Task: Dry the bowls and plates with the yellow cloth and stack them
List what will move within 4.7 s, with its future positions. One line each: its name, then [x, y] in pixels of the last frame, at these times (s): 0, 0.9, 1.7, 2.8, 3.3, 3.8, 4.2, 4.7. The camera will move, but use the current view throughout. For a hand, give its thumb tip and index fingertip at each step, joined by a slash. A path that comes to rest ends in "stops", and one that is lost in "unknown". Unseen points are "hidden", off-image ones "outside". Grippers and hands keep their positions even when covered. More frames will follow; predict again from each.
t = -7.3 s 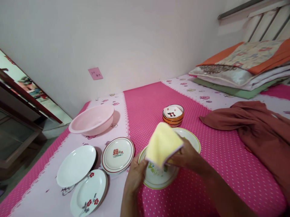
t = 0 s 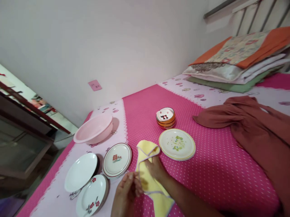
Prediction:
yellow cloth: [152, 175] [150, 178] [151, 177] hidden [162, 149] [152, 161] [149, 168] [153, 159]
red-rimmed plate with red emblem: [117, 159] [118, 160] [117, 159] [123, 162] [134, 160] [145, 162] [137, 161] [143, 167]
left hand: [134, 175]/[137, 176] [108, 161]/[107, 162] [106, 155]/[104, 159] [114, 166]/[116, 159] [121, 162]/[128, 153] [134, 161]/[138, 154] [125, 161]/[134, 165] [133, 162]/[140, 154]
right hand: [143, 156]/[144, 150] [142, 159]/[140, 155] [142, 159]/[140, 156] unknown

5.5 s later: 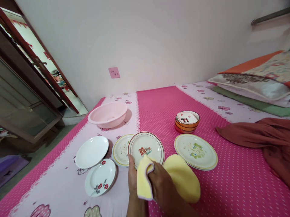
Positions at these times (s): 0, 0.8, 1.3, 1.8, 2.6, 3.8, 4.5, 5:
yellow cloth: [170, 175] [170, 172] [170, 171] [174, 175] [181, 183] [184, 183] [179, 184] [175, 185]
red-rimmed plate with red emblem: [146, 153] [158, 161] [170, 189] [149, 161] [157, 178] [157, 174] [137, 144] [155, 144]
left hand: [133, 153]/[145, 151] [147, 156]/[146, 149] [164, 174]/[159, 157] [138, 155]/[134, 148] [142, 159]/[143, 153] [139, 157]/[141, 154] [129, 152]/[124, 147] [150, 153]/[141, 145]

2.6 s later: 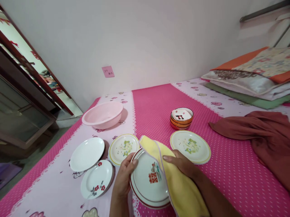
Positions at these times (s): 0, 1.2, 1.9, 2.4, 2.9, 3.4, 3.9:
yellow cloth: [176, 180] [178, 179] [174, 181] [170, 182] stops
red-rimmed plate with red emblem: [153, 176] [154, 172] [133, 144] [151, 142] [158, 144] [190, 144] [194, 146]
left hand: [138, 158]/[139, 152] [134, 156]/[137, 154] [124, 152]/[120, 147] [146, 152]/[137, 144] [151, 152]/[149, 147] [155, 153]/[157, 154] [154, 153]/[156, 154]

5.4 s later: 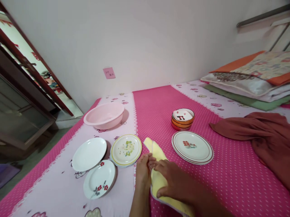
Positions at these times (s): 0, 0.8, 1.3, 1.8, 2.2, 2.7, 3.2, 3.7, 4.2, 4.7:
yellow cloth: [162, 178] [171, 173] [171, 171] [172, 172] [173, 172] [173, 173] [168, 174] [189, 150] [163, 164] [172, 156]
yellow-rimmed plate with green leaves: [126, 149] [126, 149] [128, 149] [131, 149] [134, 150] [126, 145] [136, 152] [142, 152] hidden hidden
left hand: [150, 153]/[151, 155] [121, 153]/[118, 154] [120, 149]/[117, 148] [122, 145]/[118, 144] [125, 142]/[123, 142] [121, 150]/[119, 145] [131, 157]/[125, 152] [134, 156]/[130, 148] unknown
right hand: [158, 189]/[152, 172] [159, 160]/[158, 163] [158, 159]/[157, 162] [158, 159]/[158, 163] [158, 159]/[158, 163] [158, 159]/[158, 162] [162, 174]/[158, 170] [197, 139]/[195, 140] [156, 172]/[154, 170] [162, 156]/[158, 144]

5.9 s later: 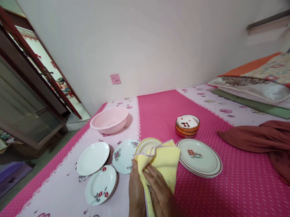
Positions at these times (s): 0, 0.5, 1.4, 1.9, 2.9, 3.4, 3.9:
yellow cloth: [159, 172] [165, 172] [174, 184] [162, 177] [163, 178] [164, 181] [174, 186]
yellow-rimmed plate with green leaves: [156, 164] [163, 165] [159, 184] [150, 160] [151, 163] [150, 158] [154, 182]
right hand: [150, 186]/[143, 171] [157, 175]/[151, 160] [166, 160]/[166, 154] [167, 157]/[158, 157] [169, 159]/[161, 155] [166, 161]/[160, 159] [167, 168]/[166, 173]

